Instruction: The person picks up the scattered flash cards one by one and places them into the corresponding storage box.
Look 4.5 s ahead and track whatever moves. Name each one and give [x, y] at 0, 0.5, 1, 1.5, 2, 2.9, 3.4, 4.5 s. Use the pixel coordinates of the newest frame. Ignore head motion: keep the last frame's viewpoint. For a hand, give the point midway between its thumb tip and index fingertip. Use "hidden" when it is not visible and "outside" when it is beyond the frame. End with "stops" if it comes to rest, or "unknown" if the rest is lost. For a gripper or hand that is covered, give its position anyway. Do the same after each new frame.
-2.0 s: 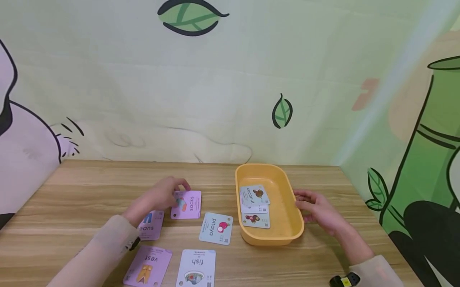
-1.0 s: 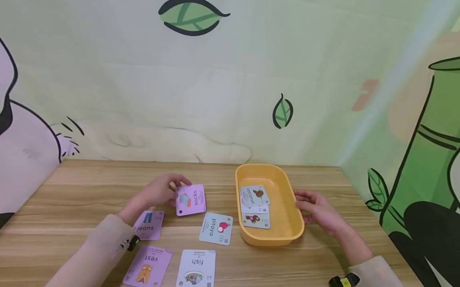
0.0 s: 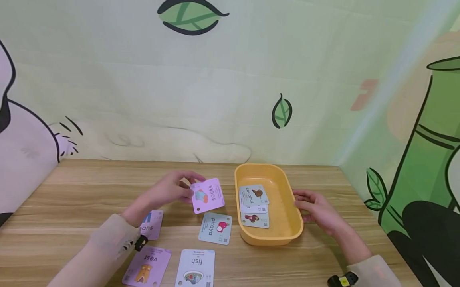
purple socks flash card: [208, 196] [219, 198] [230, 199] [240, 200] [245, 202] [248, 204] [254, 209] [254, 209]
left hand: [199, 184] [209, 186] [220, 188] [228, 189] [234, 188] [240, 189] [238, 185] [225, 200]

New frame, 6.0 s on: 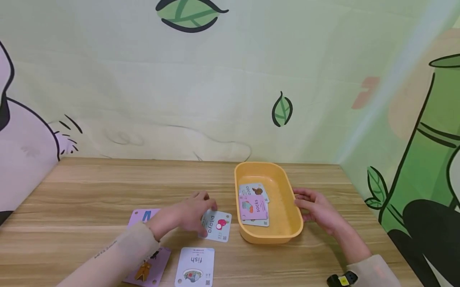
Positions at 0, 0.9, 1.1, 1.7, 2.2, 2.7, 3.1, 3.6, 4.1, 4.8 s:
light blue pitaya flash card: [216, 226] [214, 221] [212, 221] [214, 218] [213, 209] [209, 194] [212, 185] [228, 183] [237, 185] [242, 188]
left hand: [212, 217] [209, 211] [209, 208] [208, 202] [207, 196] [202, 183] [203, 175] [218, 174] [227, 175] [235, 175]

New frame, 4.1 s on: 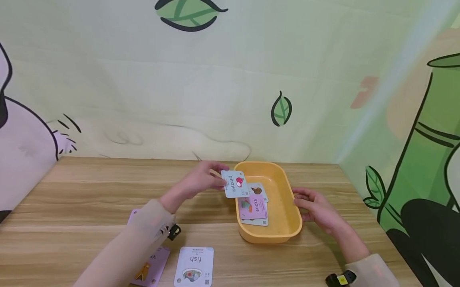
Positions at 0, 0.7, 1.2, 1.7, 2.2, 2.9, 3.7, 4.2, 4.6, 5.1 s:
light blue pitaya flash card: [236, 184] [241, 187] [252, 192] stops
pale fish flash card: [194, 266] [194, 266] [194, 266] [194, 266] [194, 266] [194, 266] [195, 267] [196, 260] [196, 258] [196, 250]
left hand: [226, 175] [234, 175] [233, 177] [227, 181] [219, 193] [209, 215] [206, 246] [206, 244] [205, 244] [204, 236]

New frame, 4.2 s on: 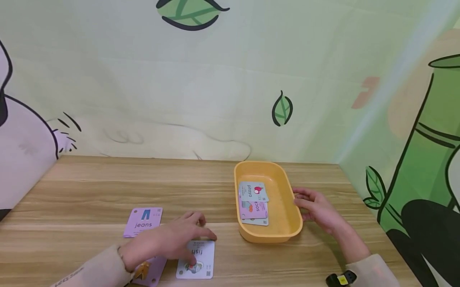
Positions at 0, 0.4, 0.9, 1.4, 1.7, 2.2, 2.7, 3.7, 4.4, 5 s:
pale fish flash card: [196, 259] [196, 258] [196, 250] [194, 250] [194, 247] [197, 240] [200, 229] [205, 201] [224, 199] [235, 201]
left hand: [206, 244] [205, 243] [204, 236] [200, 229] [198, 225] [196, 216] [197, 207] [195, 187] [213, 188] [224, 189]

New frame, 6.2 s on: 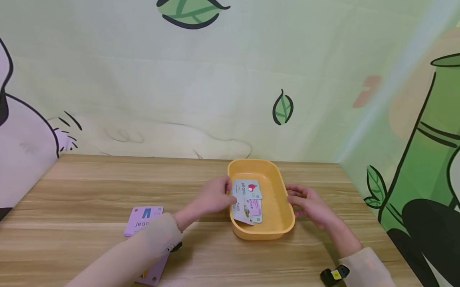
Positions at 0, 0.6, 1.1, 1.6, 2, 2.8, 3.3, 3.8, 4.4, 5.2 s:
left hand: [230, 192] [230, 190] [215, 190] [193, 197] [176, 204] [161, 214] [157, 214] [155, 212] [152, 202] [148, 194]

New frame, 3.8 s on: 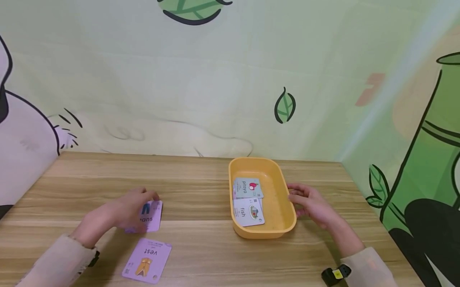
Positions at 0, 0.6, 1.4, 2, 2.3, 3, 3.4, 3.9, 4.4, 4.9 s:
purple jeans flash card: [147, 217] [145, 217] [147, 212] [160, 199] [170, 195] [190, 191] [204, 185] [223, 183] [232, 185] [240, 196]
left hand: [156, 211] [152, 200] [148, 192] [157, 185] [164, 183] [179, 181] [192, 178] [209, 177] [220, 177] [227, 180]

